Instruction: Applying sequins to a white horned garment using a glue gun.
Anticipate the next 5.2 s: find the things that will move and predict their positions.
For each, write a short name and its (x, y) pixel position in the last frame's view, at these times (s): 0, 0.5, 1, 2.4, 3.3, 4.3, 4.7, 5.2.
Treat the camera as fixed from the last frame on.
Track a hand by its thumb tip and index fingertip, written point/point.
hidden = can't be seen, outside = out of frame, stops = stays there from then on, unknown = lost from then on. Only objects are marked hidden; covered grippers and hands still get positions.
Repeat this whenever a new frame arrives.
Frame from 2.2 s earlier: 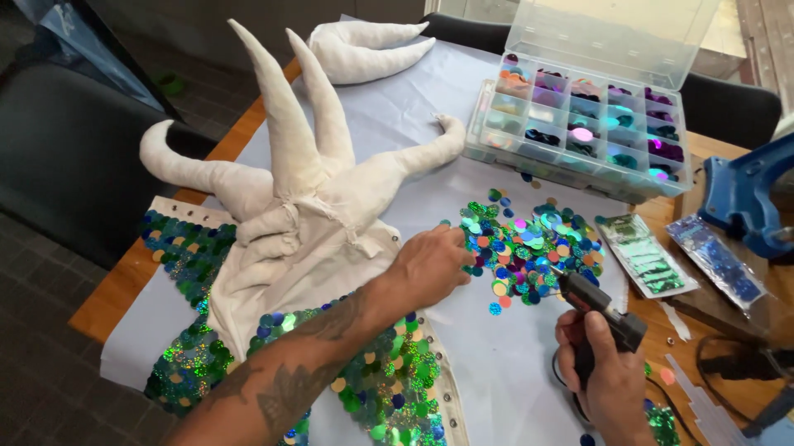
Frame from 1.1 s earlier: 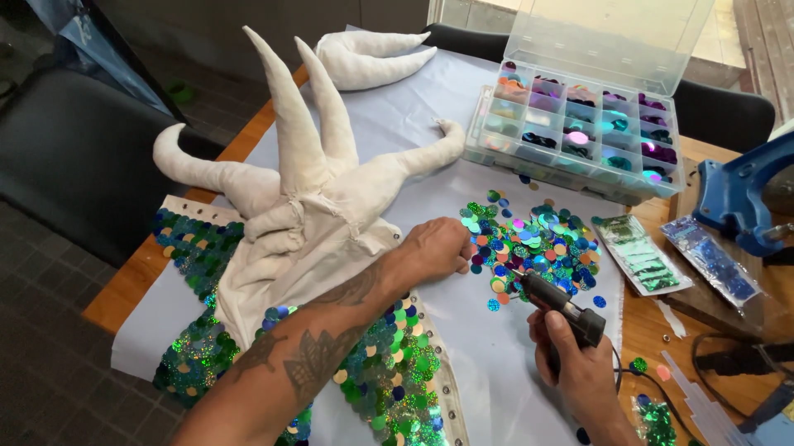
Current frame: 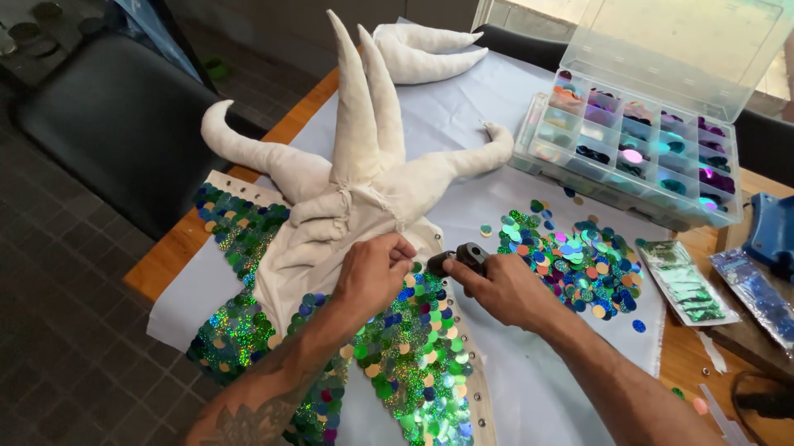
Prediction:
black hot glue gun: (459, 261) (457, 262) (508, 284) (523, 301) (526, 299) (522, 302) stops
left hand: (409, 263)/(410, 254) (411, 259)/(409, 252) (415, 262)/(412, 254) (429, 252)/(430, 254) (393, 278)/(404, 269) (402, 286)/(414, 271) (411, 297)/(419, 272) (391, 281)/(415, 253)
right hand: (449, 264)/(480, 299) (445, 271)/(485, 293) (509, 284)/(508, 321) (527, 304)/(514, 335) (528, 303)/(514, 335) (525, 307)/(511, 336) stops

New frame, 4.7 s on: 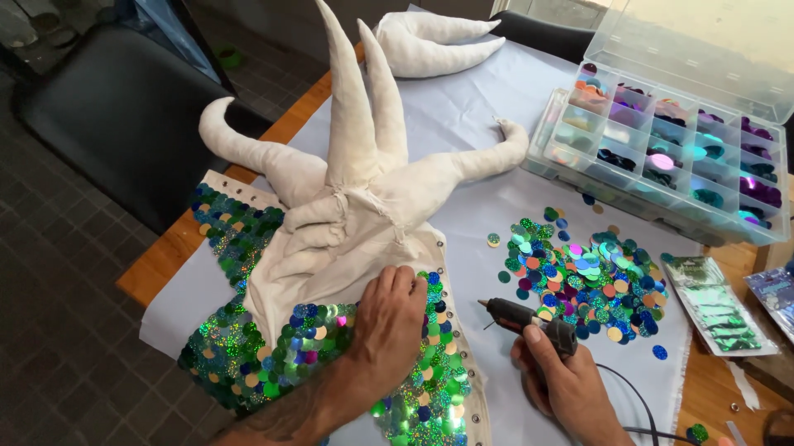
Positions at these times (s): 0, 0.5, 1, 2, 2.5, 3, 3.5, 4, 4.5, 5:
black hot glue gun: (531, 325) (530, 324) (529, 325) (531, 324) (548, 324) (667, 308) (679, 320) (668, 322) (660, 329) (661, 330)
left hand: (412, 313)/(422, 287) (391, 296)/(418, 267) (402, 317)/(417, 275) (390, 312)/(412, 260) (399, 327)/(428, 290) (439, 309)/(462, 278) (502, 291)/(509, 279) (499, 275)/(498, 269) (493, 267)/(499, 254) (487, 272)/(507, 275)
right hand: (533, 329)/(519, 360) (531, 329)/(518, 360) (530, 330)/(517, 361) (531, 333)/(518, 361) (552, 329)/(527, 350) (669, 316)/(621, 322) (684, 327)/(633, 333) (675, 331)/(627, 337) (665, 337)/(622, 328) (664, 341)/(619, 328)

